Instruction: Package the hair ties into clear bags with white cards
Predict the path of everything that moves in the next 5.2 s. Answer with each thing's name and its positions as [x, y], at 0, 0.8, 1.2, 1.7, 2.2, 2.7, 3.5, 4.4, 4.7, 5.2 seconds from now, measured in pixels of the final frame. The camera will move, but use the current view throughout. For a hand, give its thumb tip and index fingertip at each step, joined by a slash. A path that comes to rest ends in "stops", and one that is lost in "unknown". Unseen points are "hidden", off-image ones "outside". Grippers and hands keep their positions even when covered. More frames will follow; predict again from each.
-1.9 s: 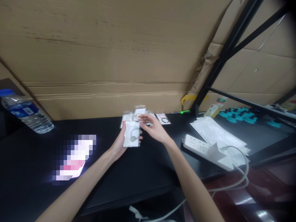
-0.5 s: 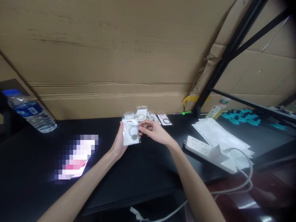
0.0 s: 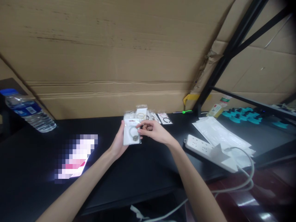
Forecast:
light blue hair tie with charm: [134, 134] [133, 139] [134, 139] [136, 135] [135, 134] [135, 133] [134, 134] [138, 141] [139, 142] [136, 139]
white backing card: [132, 132] [135, 134] [133, 134] [132, 133] [133, 132] [134, 131] [134, 131] [138, 138] [139, 140] [136, 138]
clear plastic bag: [132, 131] [135, 133] [133, 133] [132, 132] [133, 131] [134, 130] [134, 130] [138, 138] [139, 140] [137, 138]
left hand: [125, 120]/[138, 119] [132, 124]/[144, 127] [129, 122]/[142, 124] [127, 120]/[141, 121] [126, 120]/[138, 119] [127, 120]/[139, 119] [127, 120]/[139, 119] [137, 127]/[141, 127] [138, 128]/[139, 125] [128, 124]/[133, 128]
right hand: [137, 132]/[137, 130] [136, 145]/[131, 143] [136, 142]/[131, 142] [139, 137]/[136, 132] [137, 137]/[137, 132] [138, 138]/[134, 128] [140, 137]/[138, 134] [142, 126]/[141, 123] [142, 125]/[140, 119] [143, 125]/[136, 126]

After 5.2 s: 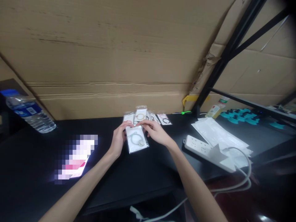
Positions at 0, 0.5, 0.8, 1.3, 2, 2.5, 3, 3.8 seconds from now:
light blue hair tie with charm: [136, 139] [136, 138] [131, 133] [141, 118] stops
white backing card: [136, 139] [136, 136] [130, 132] [141, 117] stops
clear plastic bag: [137, 139] [137, 136] [130, 132] [141, 117] stops
left hand: [129, 125]/[133, 128] [131, 126]/[132, 124] [125, 125]/[126, 123] [128, 122]/[125, 118] [130, 127]/[128, 123] [133, 159]/[127, 142] [136, 166]/[131, 150] [107, 156]/[108, 144]
right hand: [143, 126]/[136, 126] [141, 127]/[137, 128] [138, 138]/[135, 137] [145, 121]/[142, 119] [146, 122]/[144, 115] [141, 156]/[142, 142] [139, 160]/[142, 144] [162, 151]/[151, 133]

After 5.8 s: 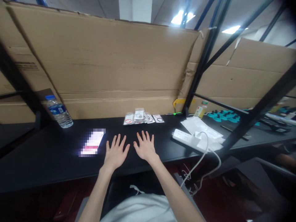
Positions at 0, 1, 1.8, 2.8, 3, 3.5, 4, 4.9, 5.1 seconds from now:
light blue hair tie with charm: [139, 115] [139, 115] [139, 115] [138, 117] [138, 114] [134, 124] [130, 128] [141, 116] [142, 123]
white backing card: [139, 114] [139, 114] [139, 114] [138, 116] [138, 112] [133, 122] [131, 123] [142, 114] [142, 120]
clear plastic bag: [139, 114] [139, 114] [139, 114] [138, 114] [137, 110] [133, 117] [131, 117] [128, 114] [120, 115]
left hand: [128, 146]/[125, 137] [120, 141]/[119, 135] [122, 137]/[118, 128] [134, 128]/[134, 125] [132, 123]/[128, 120] [132, 120]/[136, 120] [126, 117]/[137, 122] [126, 116]/[130, 122] [119, 114]/[120, 118]
right hand: [135, 142]/[138, 133] [136, 142]/[138, 134] [137, 141]/[138, 133] [144, 109]/[143, 110] [143, 105]/[142, 106] [136, 111]/[136, 112] [136, 114]/[133, 114] [142, 114]/[143, 113] [143, 119]/[143, 119]

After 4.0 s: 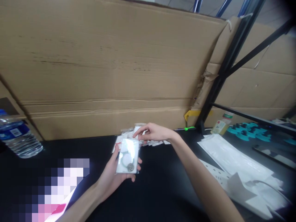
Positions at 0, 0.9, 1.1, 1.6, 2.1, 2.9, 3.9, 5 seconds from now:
light blue hair tie with charm: [128, 163] [145, 143] [146, 154] [144, 180] stops
white backing card: [128, 155] [147, 138] [147, 149] [152, 154] [132, 185] [121, 205] stops
clear plastic bag: [128, 155] [122, 148] [110, 145] [108, 141] [108, 137] stops
orange-red hair tie: [122, 147] [122, 147] [122, 147] [122, 147] [122, 147] [128, 137] [129, 135] [123, 135]
white backing card: [123, 143] [123, 143] [123, 143] [123, 143] [123, 143] [128, 135] [133, 135] [145, 129]
clear plastic bag: [123, 142] [123, 142] [123, 142] [123, 142] [123, 142] [128, 134] [134, 135] [124, 135]
left hand: [121, 145]/[138, 150] [122, 141]/[127, 149] [111, 136]/[113, 140] [106, 138]/[102, 133] [121, 155]/[124, 143] [126, 146]/[131, 140] [131, 147]/[126, 132] [123, 135]/[117, 133]
right hand: [138, 139]/[132, 139] [148, 138]/[147, 135] [148, 148]/[148, 143] [148, 150]/[144, 141] [126, 183]/[123, 169] [137, 133]/[133, 133] [143, 132]/[143, 132] [154, 129]/[153, 127]

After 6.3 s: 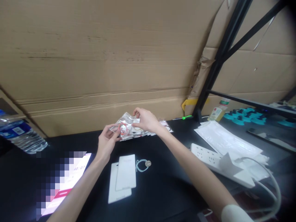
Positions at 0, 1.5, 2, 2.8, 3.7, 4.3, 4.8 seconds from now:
white backing card: [115, 188] [115, 188] [115, 188] [115, 188] [115, 188] [115, 188] [118, 183]
orange-red hair tie: [124, 129] [126, 131] [124, 129] [127, 131] [144, 153] [149, 162] [149, 162]
clear plastic bag: [124, 125] [128, 128] [126, 127] [128, 129] [108, 130] [111, 134] [109, 134]
left hand: [123, 129]/[118, 126] [126, 130]/[122, 124] [123, 128]/[121, 127] [126, 130]/[122, 123] [108, 135]/[100, 130] [110, 140]/[106, 135] [119, 189]/[116, 163]
right hand: [133, 125]/[134, 116] [138, 121]/[137, 122] [135, 123]/[132, 125] [135, 123]/[131, 125] [142, 153]/[140, 150] [131, 169]/[127, 155] [123, 158]/[125, 152]

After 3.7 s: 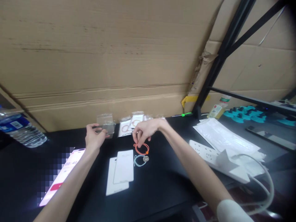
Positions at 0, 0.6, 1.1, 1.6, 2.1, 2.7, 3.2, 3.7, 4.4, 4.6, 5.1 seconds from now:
white backing card: [112, 181] [112, 181] [113, 177] [114, 169] [114, 165] stops
orange-red hair tie: [142, 149] [146, 157] stops
white backing card: [124, 166] [123, 167] [122, 168] [119, 162] stops
yellow hair tie: [136, 124] [136, 124] [136, 124] [136, 124] [136, 124] [136, 121] [123, 134] [124, 144] [122, 125] [124, 125] [124, 131]
white backing card: [137, 120] [137, 120] [137, 120] [137, 120] [137, 120] [136, 118] [122, 127] [124, 138] [126, 126] [126, 125] [131, 133]
clear plastic bag: [137, 119] [137, 119] [137, 119] [137, 119] [137, 119] [136, 116] [121, 125] [124, 137] [122, 126] [118, 124] [116, 128]
left hand: [106, 131]/[99, 126] [109, 135]/[105, 131] [116, 183]/[114, 158] [116, 180]/[116, 167] [114, 177]/[116, 172] [115, 161]/[114, 151] [109, 117]/[129, 119] [117, 126]/[135, 134] [115, 129]/[123, 121] [124, 137]/[115, 114] [119, 138]/[117, 119]
right hand: [139, 149]/[138, 145] [129, 163]/[125, 150] [120, 153]/[123, 147] [143, 118]/[141, 114] [144, 117]/[141, 115] [141, 106]/[140, 106] [129, 108]/[127, 108] [129, 120]/[126, 124] [136, 131]/[140, 131] [136, 131]/[137, 132] [139, 140]/[139, 140]

